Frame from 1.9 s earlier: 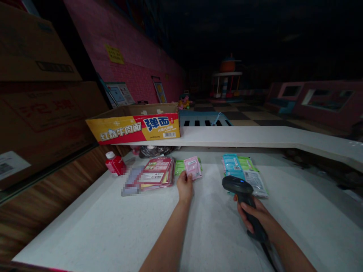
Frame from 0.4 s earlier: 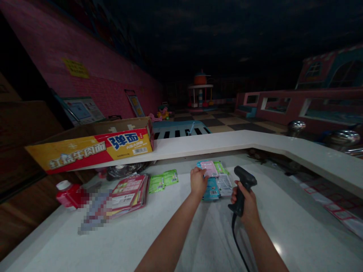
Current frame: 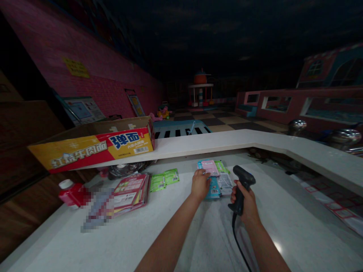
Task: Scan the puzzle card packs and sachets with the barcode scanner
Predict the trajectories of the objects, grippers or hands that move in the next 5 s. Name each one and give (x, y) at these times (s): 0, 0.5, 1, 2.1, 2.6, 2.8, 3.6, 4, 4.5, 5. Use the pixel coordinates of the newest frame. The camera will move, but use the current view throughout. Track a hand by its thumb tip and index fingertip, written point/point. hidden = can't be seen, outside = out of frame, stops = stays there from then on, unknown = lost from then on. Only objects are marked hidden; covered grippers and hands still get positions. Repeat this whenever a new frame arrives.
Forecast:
black barcode scanner: (241, 189) (237, 191) (237, 191) (216, 208) (217, 207) (217, 208) (239, 191) stops
green sachet: (171, 177) (171, 177) (174, 181) (167, 183) (166, 183) (166, 183) (171, 183) (207, 178) (213, 182) (213, 180)
left hand: (210, 180)/(211, 174) (178, 182)/(176, 175) (177, 185)/(173, 182) (167, 189)/(164, 192) (167, 189)/(166, 193) (167, 189)/(165, 192) (173, 186)/(170, 190) (208, 180)/(206, 183) (213, 191)/(209, 180) (193, 188)/(191, 178)
right hand: (236, 182)/(236, 182) (231, 185)/(231, 185) (231, 186)/(231, 185) (210, 211)/(209, 209) (211, 211)/(210, 208) (211, 211)/(209, 209) (234, 185)/(234, 185) (235, 183)/(235, 184) (236, 182)/(236, 185) (233, 185)/(233, 186)

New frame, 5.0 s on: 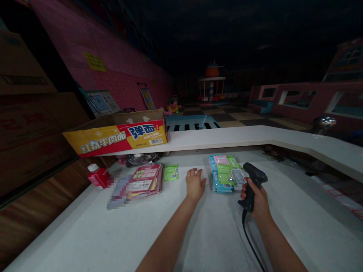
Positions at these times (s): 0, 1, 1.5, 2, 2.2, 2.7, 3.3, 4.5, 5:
black barcode scanner: (252, 185) (249, 187) (228, 198) (230, 198) (230, 198) (246, 187) (254, 185) (249, 185) (236, 191)
green sachet: (171, 172) (182, 177) (177, 172) (177, 171) (177, 172) (177, 171) (218, 165) (222, 164) (221, 167)
left hand: (204, 179)/(202, 170) (181, 180)/(177, 178) (177, 177)/(172, 180) (176, 178)/(172, 179) (176, 178)/(172, 179) (177, 175)/(172, 179) (215, 167)/(210, 168) (220, 180)/(219, 168) (175, 181)/(174, 172)
right hand: (247, 179)/(246, 180) (244, 181)/(243, 182) (223, 200)/(219, 197) (224, 201)/(222, 200) (224, 201)/(221, 200) (241, 182)/(238, 182) (250, 177)/(248, 178) (245, 178)/(243, 179) (229, 187)/(228, 184)

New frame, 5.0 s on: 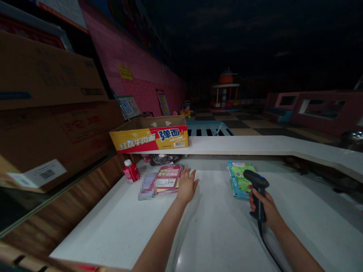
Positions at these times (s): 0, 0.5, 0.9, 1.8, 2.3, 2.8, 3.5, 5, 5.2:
black barcode scanner: (258, 194) (248, 198) (247, 200) (246, 200) (241, 201) (240, 202) (252, 198) stops
red puzzle card pack: (168, 177) (168, 177) (169, 179) (184, 175) (192, 173) (192, 173) (202, 182) (218, 181) (218, 181)
left hand: (197, 179)/(196, 171) (167, 184)/(155, 182) (168, 184)/(156, 184) unknown
right hand: (252, 189)/(250, 188) (243, 196)/(239, 195) (242, 198)/(238, 197) (241, 198)/(238, 196) (237, 203)/(234, 201) (236, 204)/(232, 203) (248, 196)/(243, 196) stops

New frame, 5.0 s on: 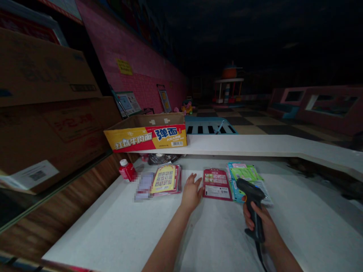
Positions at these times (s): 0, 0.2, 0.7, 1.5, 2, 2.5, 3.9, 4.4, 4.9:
black barcode scanner: (254, 204) (252, 204) (251, 205) (251, 205) (245, 208) (240, 212) (256, 201) stops
yellow puzzle card pack: (164, 178) (164, 178) (162, 180) (173, 171) (184, 171) (193, 172) (212, 182) (216, 181) (216, 183)
left hand: (204, 190)/(204, 180) (178, 181)/(175, 173) (165, 185)/(152, 184) (171, 178)/(166, 176) unknown
right hand: (248, 202)/(244, 202) (248, 203)/(243, 203) (247, 203)/(242, 203) (247, 203)/(242, 203) (240, 206)/(236, 203) (235, 212)/(231, 211) (251, 198)/(247, 197) stops

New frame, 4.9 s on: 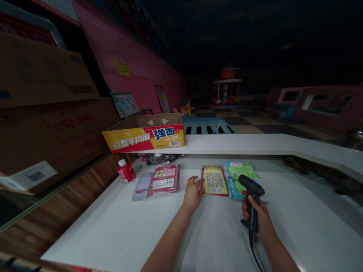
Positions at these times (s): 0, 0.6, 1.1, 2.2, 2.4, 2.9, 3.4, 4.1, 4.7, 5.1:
black barcode scanner: (252, 199) (252, 201) (252, 201) (252, 201) (252, 201) (247, 202) (237, 207) (239, 207) (253, 199) (254, 198)
red puzzle card pack: (164, 178) (164, 178) (164, 180) (158, 178) (168, 169) (195, 167) (195, 168) (195, 168) (201, 175) (210, 179)
left hand: (202, 188)/(203, 180) (166, 187)/(153, 184) (151, 187)/(148, 187) (157, 189)/(155, 185) (168, 185)/(166, 179) (192, 181)/(191, 177) (191, 181)/(191, 178) (192, 181)/(191, 178) (193, 186)/(189, 179) (203, 183)/(200, 177)
right hand: (247, 196)/(244, 195) (245, 199)/(242, 197) (246, 198)/(243, 197) (246, 198)/(243, 196) (246, 198)/(243, 197) (241, 200)/(237, 198) (231, 210)/(229, 205) (232, 208)/(230, 205) (246, 196)/(245, 196) (247, 196)/(245, 194)

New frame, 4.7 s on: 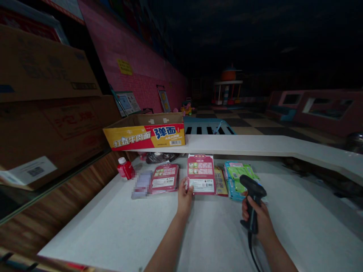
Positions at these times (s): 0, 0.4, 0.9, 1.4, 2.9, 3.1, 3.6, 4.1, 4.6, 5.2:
black barcode scanner: (253, 199) (253, 199) (252, 198) (251, 200) (250, 203) (250, 202) (247, 202) (239, 203) stops
red puzzle card pack: (201, 175) (209, 179) (213, 179) stops
red puzzle card pack: (164, 177) (164, 177) (164, 177) (164, 177) (157, 179) (157, 172) (193, 166) (196, 168) stops
left hand: (193, 185)/(189, 178) (203, 183)/(199, 177) (209, 193)/(204, 182) (178, 185)/(179, 177) (150, 181)/(147, 182) (155, 182)/(150, 182) (191, 179)/(188, 175) (194, 180)/(192, 176) stops
right hand: (246, 197)/(244, 196) (247, 196)/(245, 194) (246, 195)/(244, 194) (244, 199)/(243, 197) (243, 200)/(241, 198) (243, 200)/(241, 198) (239, 199)/(238, 197) (231, 207)/(233, 208) (230, 209)/(229, 205) (230, 209)/(230, 206)

